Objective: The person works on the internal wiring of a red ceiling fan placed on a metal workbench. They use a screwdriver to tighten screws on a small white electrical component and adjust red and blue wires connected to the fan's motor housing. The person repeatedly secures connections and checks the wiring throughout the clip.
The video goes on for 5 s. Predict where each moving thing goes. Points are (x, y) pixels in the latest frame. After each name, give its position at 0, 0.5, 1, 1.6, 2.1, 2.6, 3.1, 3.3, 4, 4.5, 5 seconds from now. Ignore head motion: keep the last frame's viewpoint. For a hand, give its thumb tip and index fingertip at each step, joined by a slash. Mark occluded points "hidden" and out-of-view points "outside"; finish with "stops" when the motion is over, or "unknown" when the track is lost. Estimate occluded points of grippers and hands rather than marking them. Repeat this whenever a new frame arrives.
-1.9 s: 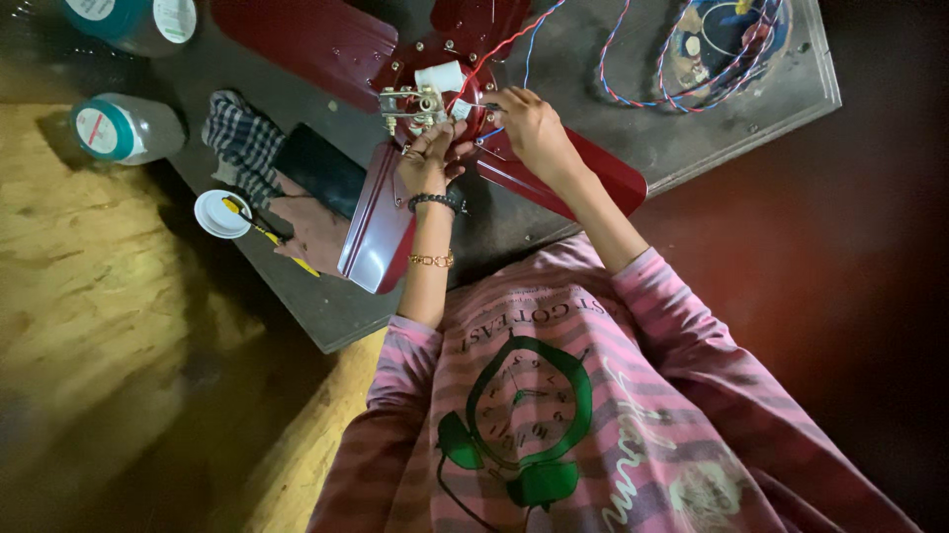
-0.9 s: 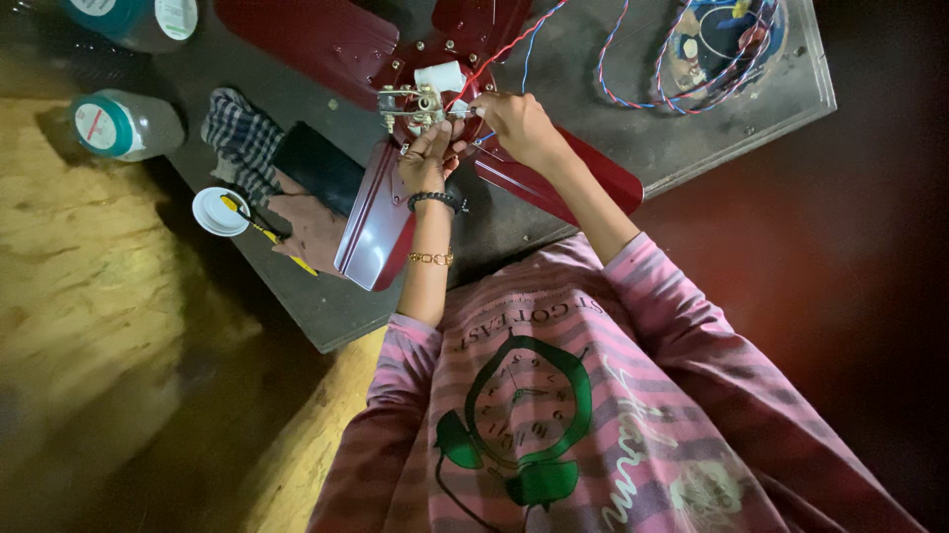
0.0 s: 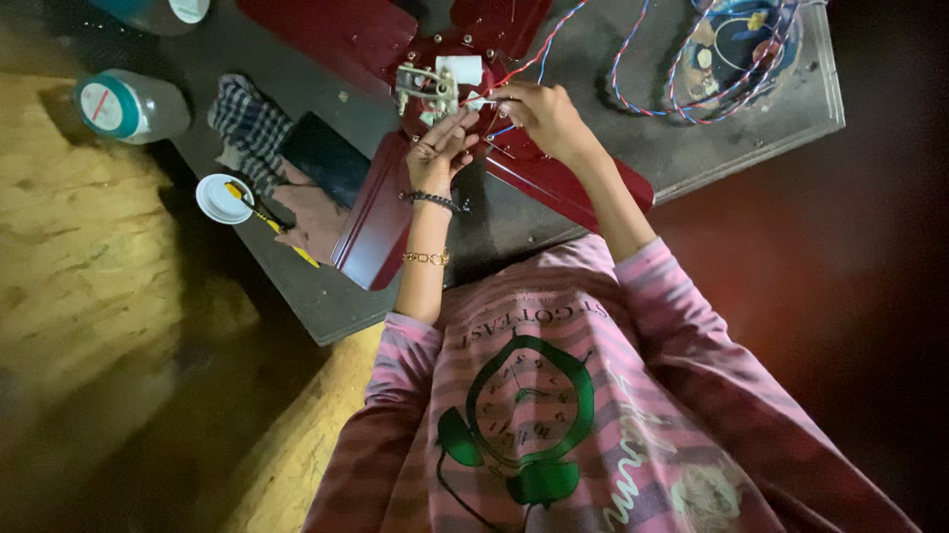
red ceiling fan: (451, 86) (446, 91) (452, 88) (456, 91) (455, 90) (453, 92) (453, 94) (454, 91) (456, 93) (461, 96) (463, 103)
small black-handled screwdriver: (498, 101) (501, 128) (495, 126) (493, 128) (487, 124) (488, 125) (498, 124) (503, 128) (522, 115) (509, 121) (506, 122)
left hand: (461, 129)/(461, 111) (456, 130)/(465, 103) (468, 135)/(473, 90) (469, 142)/(474, 91) (467, 145)/(471, 89) (467, 144)/(470, 92) (464, 143)/(470, 89) (461, 140)/(471, 90) (465, 117)/(472, 103) (464, 122)/(469, 111) (460, 129)/(467, 123)
right hand: (506, 108)/(495, 92) (510, 133)/(509, 133) (504, 122)/(503, 140) (501, 124)/(498, 144) (490, 128)/(494, 145) (490, 133)/(503, 120) (494, 129)/(507, 117) (495, 130)/(508, 118) (526, 123)/(542, 93) (499, 128)/(498, 114) (528, 127)/(516, 116)

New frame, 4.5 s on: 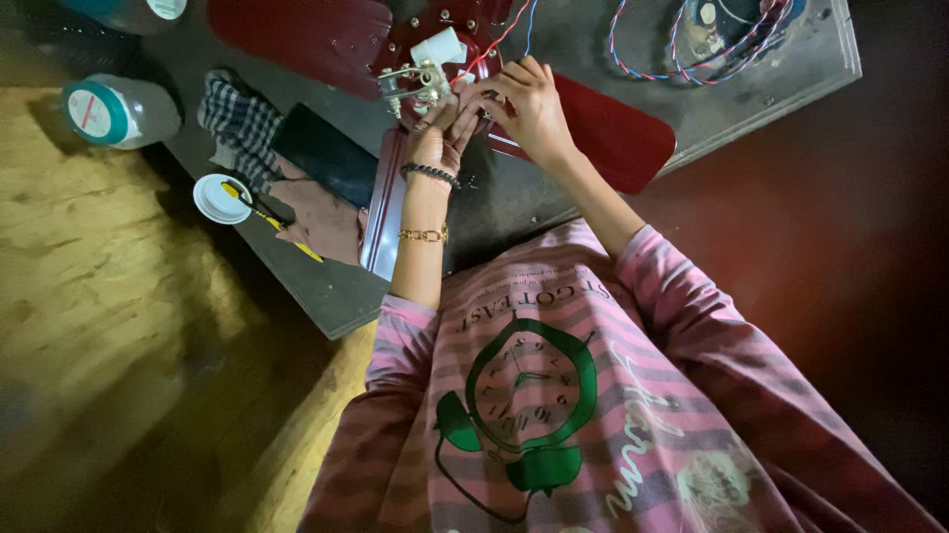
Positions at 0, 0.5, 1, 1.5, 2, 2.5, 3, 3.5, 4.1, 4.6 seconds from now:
small black-handled screwdriver: (494, 96) (491, 97) (499, 107) (495, 100) (485, 90) (478, 80) (546, 34) outside outside outside
twisted red and blue wire: (667, 74) (667, 74) (667, 74) (667, 74) (667, 74) (667, 74) outside outside outside outside
left hand: (451, 101)/(455, 90) (446, 109)/(453, 102) (445, 112)/(449, 104) (440, 109)/(446, 103) (442, 108)/(448, 103) (442, 112)/(450, 106) (479, 139)/(488, 135) (495, 70)/(499, 64) (502, 37)/(511, 35) outside
right hand: (484, 104)/(482, 89) (514, 101)/(501, 90) (504, 106)/(506, 98) (501, 103)/(502, 90) (480, 93)/(485, 86) (477, 84)/(480, 77) (531, 42)/(530, 21) outside outside outside

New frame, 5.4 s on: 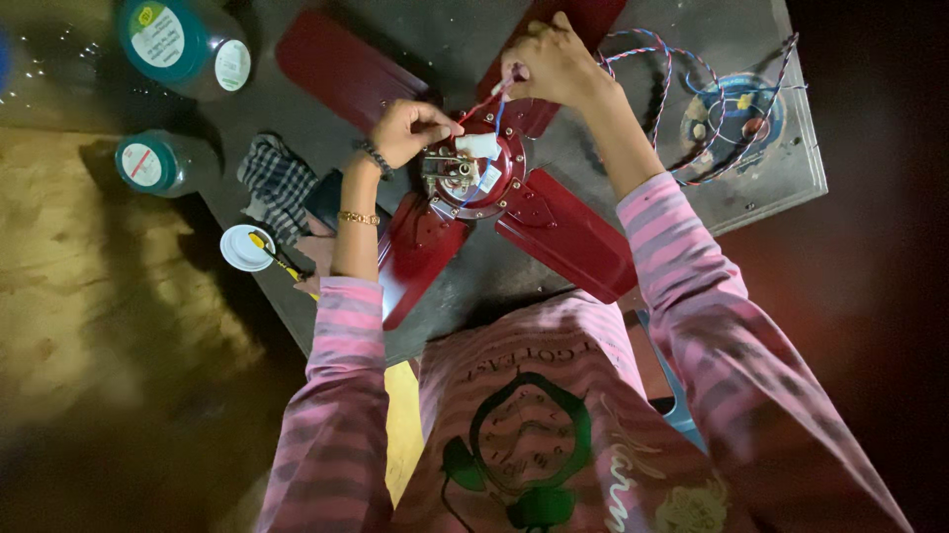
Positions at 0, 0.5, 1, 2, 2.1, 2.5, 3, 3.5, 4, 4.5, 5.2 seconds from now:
red ceiling fan: (473, 167) (473, 167) (473, 167) (473, 167) (473, 167) (473, 167) (473, 167) (473, 167) (473, 167) (504, 158) (507, 152)
small black-handled screwdriver: (516, 74) (521, 123) (507, 118) (513, 244) (511, 246) (509, 269) (513, 267) (528, 231) (536, 204) (539, 179) (538, 173)
left hand: (451, 131)/(458, 128) (444, 123)/(452, 121) (426, 120)/(435, 115) (493, 248)/(494, 234) (495, 251)/(484, 232) (493, 271)/(490, 243) (493, 264)/(498, 258) (506, 239)/(511, 236) (509, 201)/(513, 198) (503, 183)/(509, 174) (507, 185)/(513, 171)
right hand: (509, 103)/(512, 80) (510, 137)/(503, 119) (507, 134)/(485, 115) (505, 254)/(499, 236) (504, 259)/(495, 241) (500, 281)/(493, 268) (504, 272)/(504, 266) (519, 246)/(522, 227) (522, 207)/(526, 200) (525, 182)/(530, 179) (522, 173)/(530, 173)

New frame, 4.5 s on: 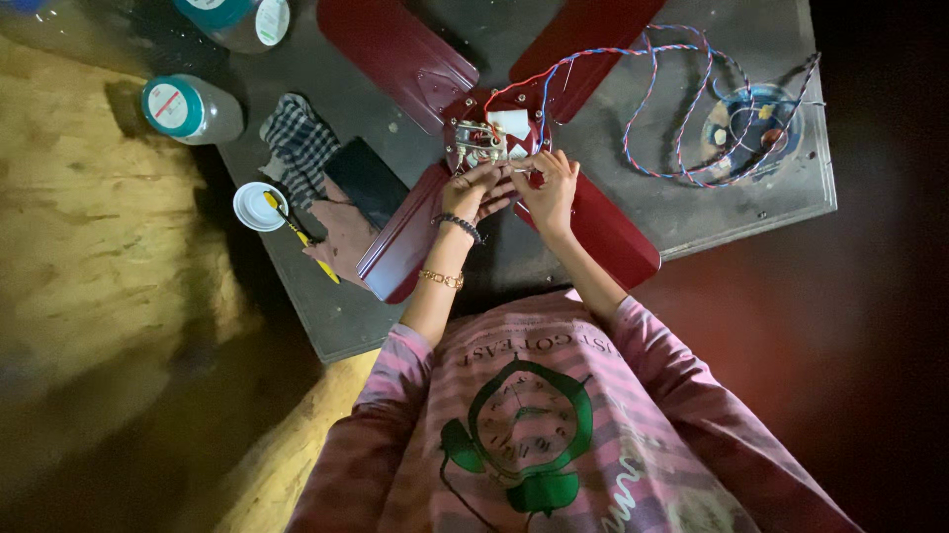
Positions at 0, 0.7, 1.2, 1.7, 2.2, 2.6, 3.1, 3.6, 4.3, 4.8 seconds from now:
small black-handled screwdriver: (529, 170) (528, 164) (533, 163) (553, 166) (547, 167) (542, 169) (536, 170) stops
twisted red and blue wire: (670, 101) (670, 101) (670, 101) (665, 107) (672, 113) (677, 117) (685, 127) (688, 133) stops
right hand: (515, 172)/(520, 169) (513, 162)/(521, 163) (511, 161)/(520, 158) (557, 175)/(550, 155) (514, 199)/(515, 191) (520, 201)/(512, 192) (526, 169)/(530, 165) stops

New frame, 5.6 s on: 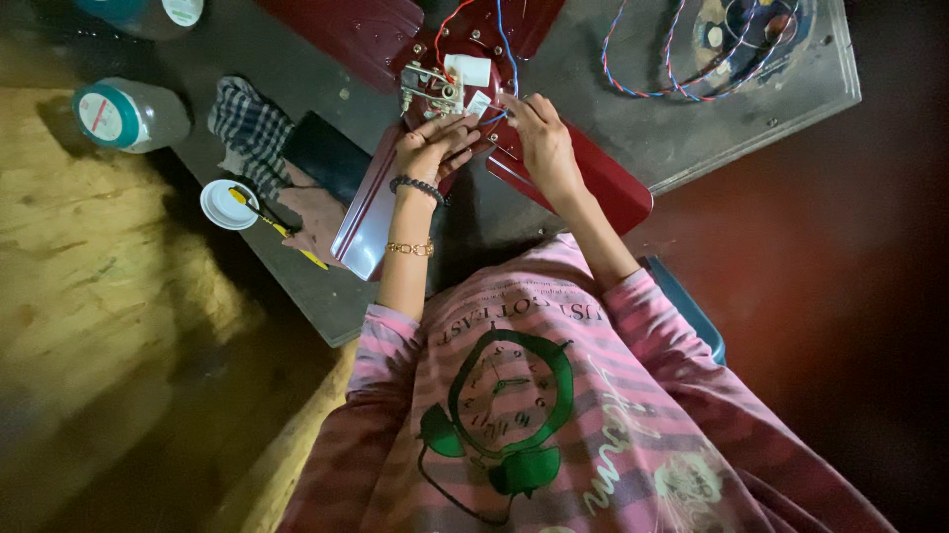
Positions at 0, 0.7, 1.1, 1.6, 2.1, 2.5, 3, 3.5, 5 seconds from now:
small black-handled screwdriver: (503, 108) (509, 114) (508, 115) (504, 114) (497, 107) (501, 118) (500, 100) (511, 105) (505, 128)
left hand: (461, 131)/(463, 115) (459, 126)/(463, 113) (459, 126)/(463, 114) (458, 121)/(461, 114) (456, 122)/(458, 118) (459, 118)/(461, 107) (457, 118)/(461, 114) (460, 117)/(464, 114) (473, 123)/(475, 96)
right hand: (518, 120)/(505, 91) (497, 112)/(497, 103) (496, 114)/(496, 101) (493, 115)/(493, 104) (493, 109)/(489, 97) (490, 118)/(488, 108) (498, 103)/(492, 95) (502, 108)/(499, 97) (495, 124)/(496, 116)

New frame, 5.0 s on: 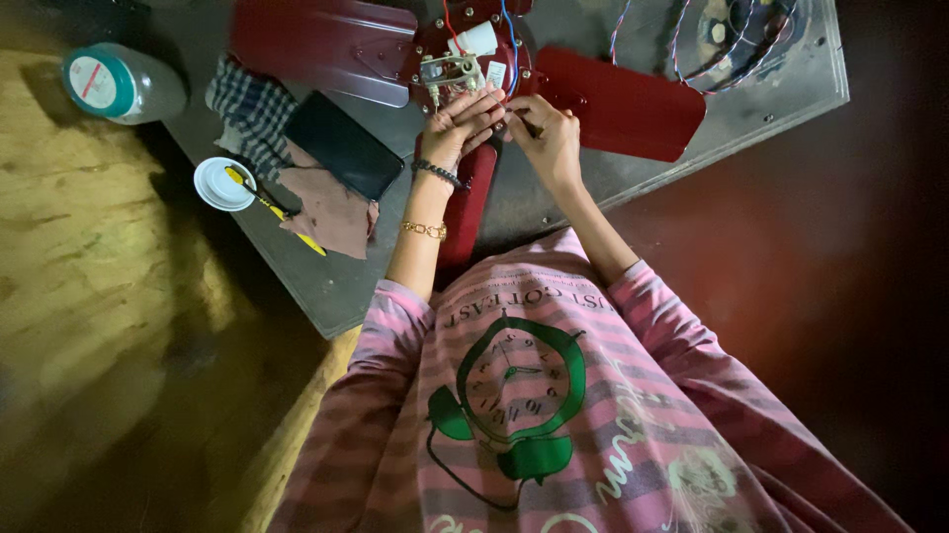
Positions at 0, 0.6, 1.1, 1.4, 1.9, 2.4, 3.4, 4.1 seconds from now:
twisted red and blue wire: (667, 40) (669, 41) (672, 45) (672, 46) (671, 51) (667, 54) (675, 59) (674, 36)
left hand: (487, 113)/(490, 85) (488, 114)/(490, 87) (491, 114)/(491, 84) (488, 110)/(489, 84) (485, 102)/(489, 86) (485, 92)/(489, 88) (473, 106)/(481, 105) (469, 103)/(476, 96)

